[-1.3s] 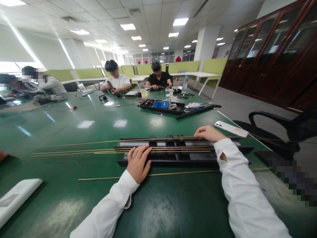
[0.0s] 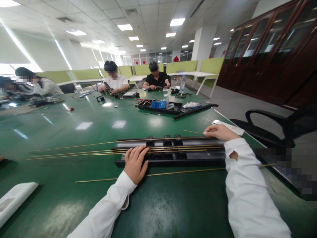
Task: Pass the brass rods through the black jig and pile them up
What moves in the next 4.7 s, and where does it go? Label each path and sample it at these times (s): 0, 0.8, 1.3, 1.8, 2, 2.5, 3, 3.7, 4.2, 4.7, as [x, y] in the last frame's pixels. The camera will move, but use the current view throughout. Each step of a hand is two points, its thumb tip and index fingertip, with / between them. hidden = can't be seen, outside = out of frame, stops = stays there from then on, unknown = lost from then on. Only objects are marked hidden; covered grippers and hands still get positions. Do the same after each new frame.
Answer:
thin brass rod: [237, 139] [246, 134] [273, 127] [258, 124] [234, 121] [205, 128] [193, 131] [167, 130] [153, 134] [147, 138]
left hand: [146, 160]/[149, 149] [146, 160]/[149, 149] [145, 160]/[149, 149] [158, 138]/[160, 124] [165, 117]/[167, 105] [157, 112]/[155, 122] [158, 114]/[165, 119] [106, 111]/[114, 114] [76, 122]/[85, 122] [59, 132]/[68, 130]
right hand: [204, 134]/[205, 135] [218, 120]/[219, 121] [253, 102]/[253, 99] [238, 97]/[238, 95] [215, 102]/[214, 103] [182, 118]/[182, 121] [175, 122]/[174, 122] [216, 121]/[218, 135] [212, 124]/[212, 141] [213, 125]/[211, 135]

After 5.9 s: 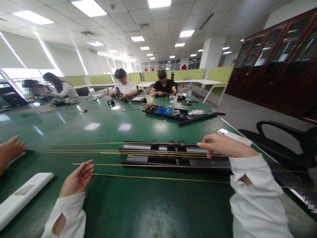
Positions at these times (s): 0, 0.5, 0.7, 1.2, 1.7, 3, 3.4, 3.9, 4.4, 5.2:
thin brass rod: [178, 167] [186, 165] [186, 165] [185, 165] [181, 167] [180, 179] stops
left hand: [87, 165]/[91, 161] [85, 165]/[85, 162] [101, 163]/[100, 158] [131, 165]/[135, 160] [128, 167]/[133, 166] [145, 166]/[153, 163] [152, 163]/[159, 155] stops
right hand: [197, 144]/[203, 150] [198, 142]/[202, 146] [198, 142]/[202, 145] [198, 141]/[201, 144] [198, 141]/[200, 143] [196, 142]/[197, 145] [193, 143]/[194, 146] [191, 144]/[190, 145] [189, 143]/[186, 144] [188, 143]/[186, 145]

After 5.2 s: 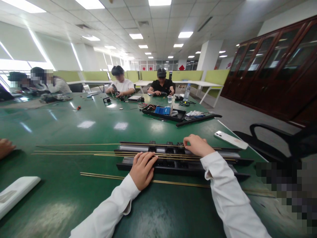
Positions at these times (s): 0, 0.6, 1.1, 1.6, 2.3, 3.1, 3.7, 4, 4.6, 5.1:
thin brass rod: [129, 143] [133, 144] [140, 145] [140, 144] [142, 144] [148, 145] [149, 145] [150, 145] [156, 145] [158, 145]
right hand: [187, 146]/[185, 147] [192, 146]/[189, 148] [199, 147]/[198, 148] [191, 147]/[189, 147] [188, 146]/[185, 148] [199, 147]/[198, 149] [187, 145]/[184, 147] [187, 145]/[184, 147] [197, 147]/[195, 148] [193, 146]/[190, 146]

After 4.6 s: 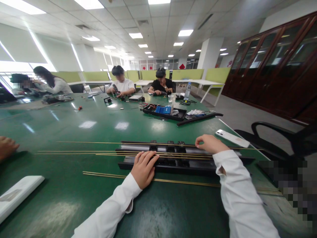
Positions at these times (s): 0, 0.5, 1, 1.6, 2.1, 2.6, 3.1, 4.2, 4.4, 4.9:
thin brass rod: [158, 144] [159, 144] [160, 144] [167, 145] [169, 144] [170, 143] [173, 144] [176, 144] [177, 145] [180, 146]
right hand: [199, 146]/[196, 147] [194, 145]/[191, 145] [187, 144]/[186, 146] [195, 145]/[194, 147] [199, 145]/[197, 146] [189, 145]/[187, 146] [192, 145]/[191, 147] [189, 145]/[186, 147] [189, 145]/[186, 147] [192, 146]/[190, 148]

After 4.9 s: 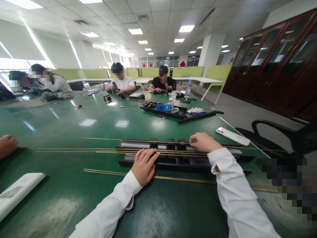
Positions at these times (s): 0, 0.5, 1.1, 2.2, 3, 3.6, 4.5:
thin brass rod: [180, 143] [183, 143] [187, 143] [189, 143] [194, 143] [196, 143] [199, 144]
right hand: [193, 143]/[191, 145] [196, 145]/[195, 146] [202, 145]/[200, 146] [191, 143]/[188, 144] [196, 144]/[194, 145] [201, 145]/[200, 146] [194, 144]/[192, 144]

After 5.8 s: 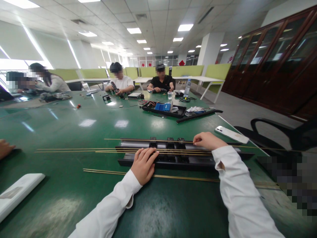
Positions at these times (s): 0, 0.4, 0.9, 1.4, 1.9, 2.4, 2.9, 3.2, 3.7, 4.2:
thin brass rod: [203, 143] [206, 143] [208, 143] [210, 142] [213, 142] [216, 143] [219, 143] [221, 144] [223, 144] [226, 144]
right hand: [196, 144]/[194, 145] [198, 145]/[197, 146] [203, 145]/[201, 146] [203, 142]/[201, 141] [188, 141]/[186, 143] [192, 142]/[190, 143] [198, 143]/[197, 145] [199, 143]/[198, 145] [198, 142]/[196, 142] [188, 143]/[186, 145]

